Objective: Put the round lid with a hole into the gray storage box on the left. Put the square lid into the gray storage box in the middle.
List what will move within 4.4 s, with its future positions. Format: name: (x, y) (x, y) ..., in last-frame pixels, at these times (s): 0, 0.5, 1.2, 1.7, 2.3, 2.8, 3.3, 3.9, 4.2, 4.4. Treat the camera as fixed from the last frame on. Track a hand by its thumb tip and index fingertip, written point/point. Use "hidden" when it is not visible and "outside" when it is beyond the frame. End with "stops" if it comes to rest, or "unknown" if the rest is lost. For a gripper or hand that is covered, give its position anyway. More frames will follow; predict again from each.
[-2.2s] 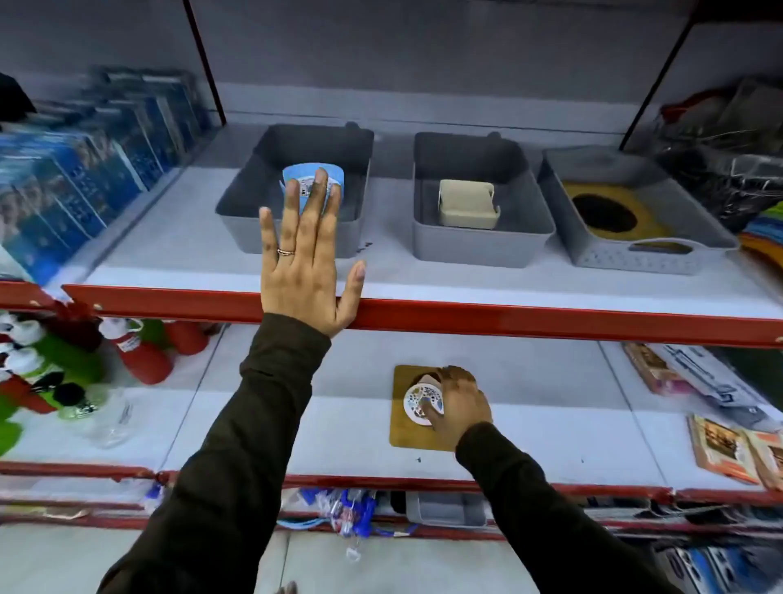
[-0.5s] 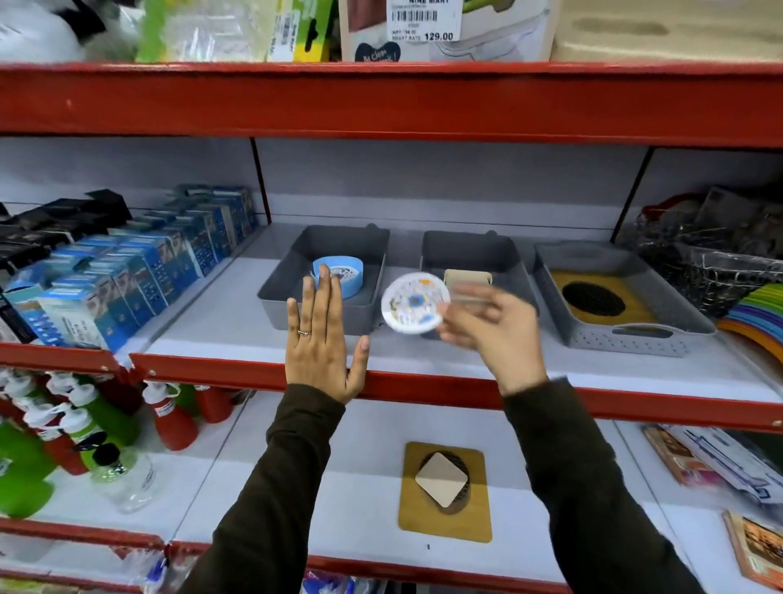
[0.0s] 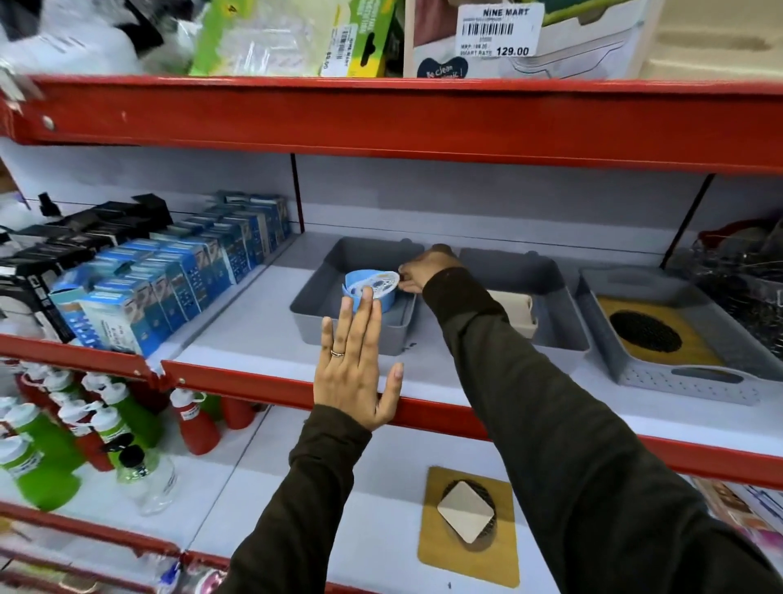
beige square lid: (466, 511) (466, 511) (463, 505) (464, 513) (456, 501) (494, 403) (521, 284) (507, 310) stops
left hand: (398, 352)/(370, 293) (399, 353)/(369, 295) (397, 351)/(368, 293) (397, 353)/(370, 294) (396, 353)/(370, 294) (398, 351)/(369, 293) (397, 354)/(368, 294) (398, 356)/(373, 297) (414, 392)/(404, 335) (453, 518)/(465, 470)
right hand: (401, 269)/(405, 267) (458, 394)/(450, 393) (468, 527)/(482, 507) (464, 538)/(483, 497) (483, 511)/(480, 500) (537, 426)/(533, 410) (536, 281)/(544, 278) (524, 296)/(536, 295) (532, 374)/(531, 364) (516, 502)/(516, 498)

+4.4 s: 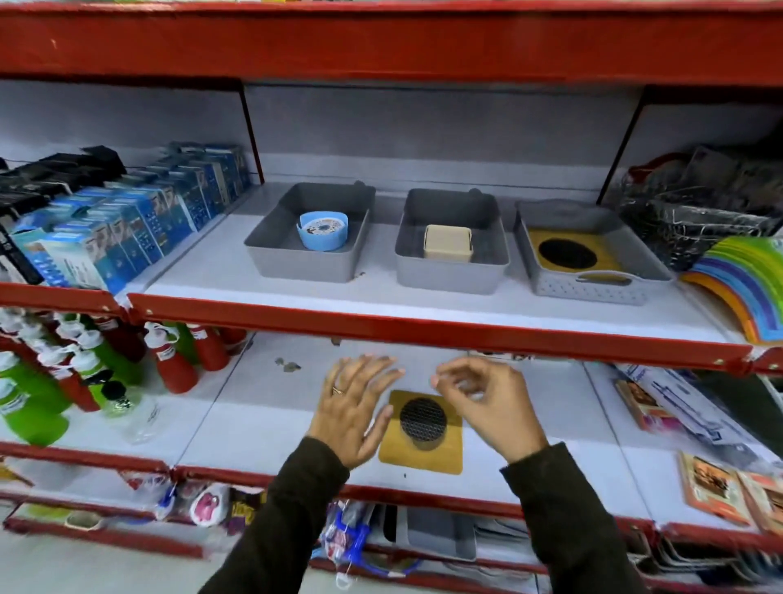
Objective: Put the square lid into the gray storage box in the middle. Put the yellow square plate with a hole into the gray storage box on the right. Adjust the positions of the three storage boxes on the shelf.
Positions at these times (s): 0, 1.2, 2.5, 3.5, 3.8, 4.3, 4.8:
yellow square plate with mesh hole: (422, 431) (459, 455) (595, 228) (573, 250) stops
left hand: (390, 402)/(400, 364) (417, 447)/(412, 455) (553, 222)/(546, 223) (497, 212)/(489, 188) (399, 199)/(392, 188) (313, 239)/(307, 221) (294, 200)/(306, 221)
right hand: (436, 380)/(437, 378) (498, 499)/(503, 477) (655, 248)/(658, 247) (550, 210)/(555, 190) (441, 198)/(445, 182) (329, 238)/(324, 224) (326, 196)/(315, 206)

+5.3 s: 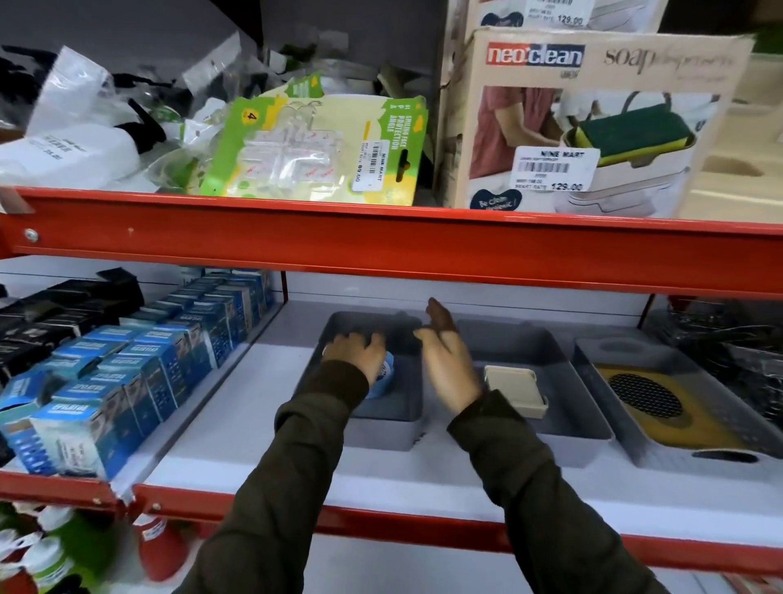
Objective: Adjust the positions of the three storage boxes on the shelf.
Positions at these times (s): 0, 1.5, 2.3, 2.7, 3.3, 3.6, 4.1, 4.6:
gray storage box with blue dish: (366, 380) (366, 380) (366, 380) (366, 380) (366, 380) (366, 380) (368, 392) (416, 424)
gray storage box with beige dish: (520, 389) (539, 393) (534, 393) (534, 393) (593, 443) (603, 448) (592, 451) (589, 454)
gray perforated storage box: (675, 405) (675, 405) (685, 399) (692, 406) (772, 465) outside (766, 483) (766, 483)
left hand: (372, 343)/(361, 341) (522, 380)/(501, 376) (694, 442)/(671, 436) (656, 406)/(610, 368) (680, 509)/(639, 519) (688, 512)/(640, 500) (430, 450)/(409, 446) (484, 522)/(473, 487)
right hand: (420, 332)/(424, 306) (571, 357)/(572, 366) (710, 429)/(695, 443) (713, 432)/(696, 445) outside/(772, 537) outside/(743, 502) (571, 517)/(550, 512) (564, 522)/(553, 517)

